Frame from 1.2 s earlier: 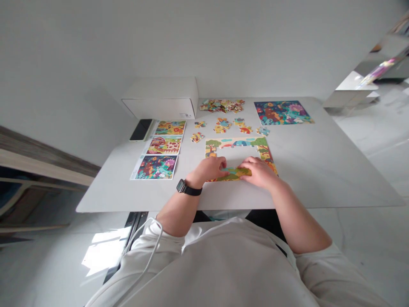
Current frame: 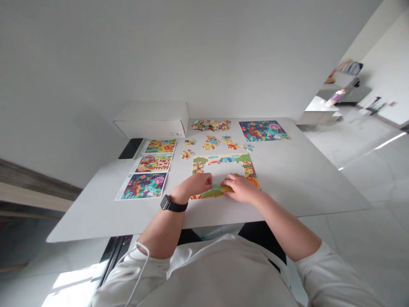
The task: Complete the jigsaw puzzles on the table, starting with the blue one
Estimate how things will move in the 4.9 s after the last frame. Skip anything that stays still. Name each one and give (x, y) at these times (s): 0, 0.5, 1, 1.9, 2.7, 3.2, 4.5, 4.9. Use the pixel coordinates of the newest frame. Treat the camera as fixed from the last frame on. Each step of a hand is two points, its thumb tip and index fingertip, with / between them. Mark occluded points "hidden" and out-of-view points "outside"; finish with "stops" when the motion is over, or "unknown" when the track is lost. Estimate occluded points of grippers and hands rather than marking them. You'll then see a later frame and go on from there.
orange lion puzzle section: (233, 146) (233, 146) (233, 146) (233, 146) (233, 146) (232, 146) (229, 163) (230, 163)
left hand: (210, 187)/(210, 186) (210, 163)/(210, 165) (210, 169)/(212, 163) (210, 163)/(212, 159) (213, 161)/(208, 173) (212, 160)/(206, 172) (227, 161)/(222, 163) (226, 161)/(223, 165)
right hand: (225, 193)/(221, 187) (222, 171)/(224, 172) (225, 167)/(224, 168) (232, 164)/(230, 158) (237, 147)/(236, 142) (234, 150)/(236, 144) (231, 160)/(234, 158) (234, 159)/(234, 156)

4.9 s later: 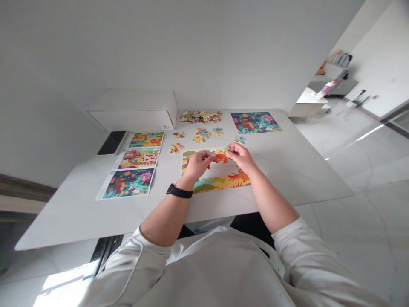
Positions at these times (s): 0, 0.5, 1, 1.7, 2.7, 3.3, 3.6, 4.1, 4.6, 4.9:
orange lion puzzle section: (220, 157) (231, 165) (232, 170) stops
left hand: (217, 154)/(214, 159) (218, 159)/(218, 165) (222, 168)/(223, 169) (227, 180)/(233, 175) (229, 182)/(233, 176) (228, 182)/(234, 175) (228, 181)/(233, 177) (220, 157)/(213, 168) (189, 140)/(186, 157) (192, 141)/(187, 157)
right hand: (225, 153)/(225, 149) (231, 161)/(232, 158) (233, 167)/(232, 164) (235, 167)/(233, 165) (237, 168)/(239, 164) (237, 169)/(238, 164) (237, 170)/(238, 164) (236, 157)/(240, 162) (246, 149)/(242, 150) (247, 145)/(249, 141)

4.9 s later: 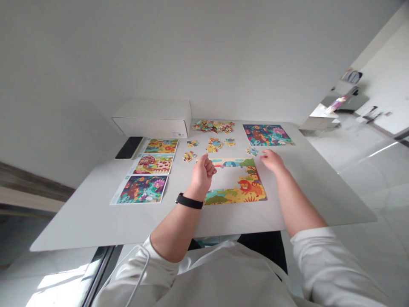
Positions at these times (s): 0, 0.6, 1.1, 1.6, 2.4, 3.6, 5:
light blue puzzle section: (252, 152) (254, 151) (249, 149) (234, 166) (236, 167) (242, 172) (241, 172)
left hand: (208, 151)/(202, 167) (212, 154)/(207, 168) (218, 156)/(213, 167) (233, 166)/(228, 169) (233, 167)/(227, 169) (235, 187)/(243, 180) (243, 195)/(247, 185)
right hand: (259, 157)/(261, 153) (254, 157)/(258, 151) (253, 149)/(256, 144) (237, 161)/(236, 156) (239, 162)/(239, 165) (243, 170)/(246, 167) (246, 168)/(246, 166)

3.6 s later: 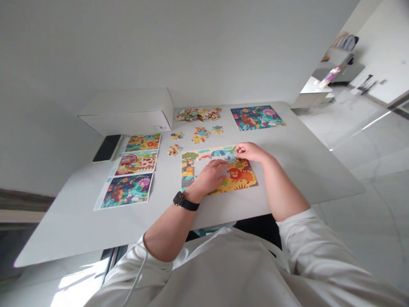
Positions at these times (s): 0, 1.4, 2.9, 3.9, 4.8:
left hand: (225, 177)/(232, 169) (234, 183)/(238, 173) (235, 184)/(239, 173) (188, 132)/(194, 145) (173, 153)/(167, 144)

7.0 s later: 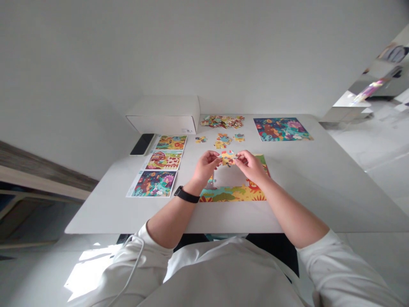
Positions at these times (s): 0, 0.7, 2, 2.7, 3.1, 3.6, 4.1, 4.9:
yellow and red puzzle section: (227, 159) (229, 170) stops
left hand: (224, 159)/(218, 157) (221, 167)/(221, 162) (225, 175)/(231, 169) (226, 176)/(232, 171) (226, 175)/(232, 171) (216, 159)/(220, 157) (213, 155)/(206, 170) (213, 156)/(207, 170)
right hand: (234, 160)/(236, 159) (235, 174)/(234, 169) (235, 172)/(231, 170) (235, 173)/(231, 172) (234, 174)/(231, 174) (248, 155)/(245, 151) (243, 143)/(242, 140) (245, 138)/(247, 138)

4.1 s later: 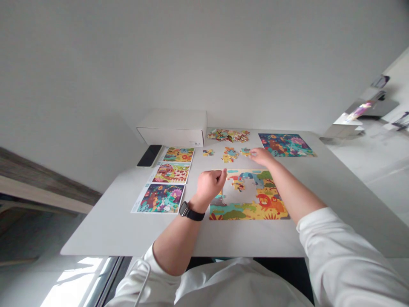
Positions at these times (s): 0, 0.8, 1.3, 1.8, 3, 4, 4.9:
small yellow and blue puzzle piece: (246, 153) (251, 153) (242, 178) (234, 181) (229, 189) (229, 195) (229, 195)
left hand: (226, 170)/(217, 185) (225, 171)/(218, 186) (228, 168)/(224, 172) (232, 181)/(226, 182) (225, 190)/(223, 191) stops
right hand: (250, 157)/(248, 154) (253, 152)/(254, 153) (243, 180)/(244, 177) (235, 187)/(236, 183) (235, 195)/(230, 189) (232, 200)/(230, 192) (233, 199)/(231, 196)

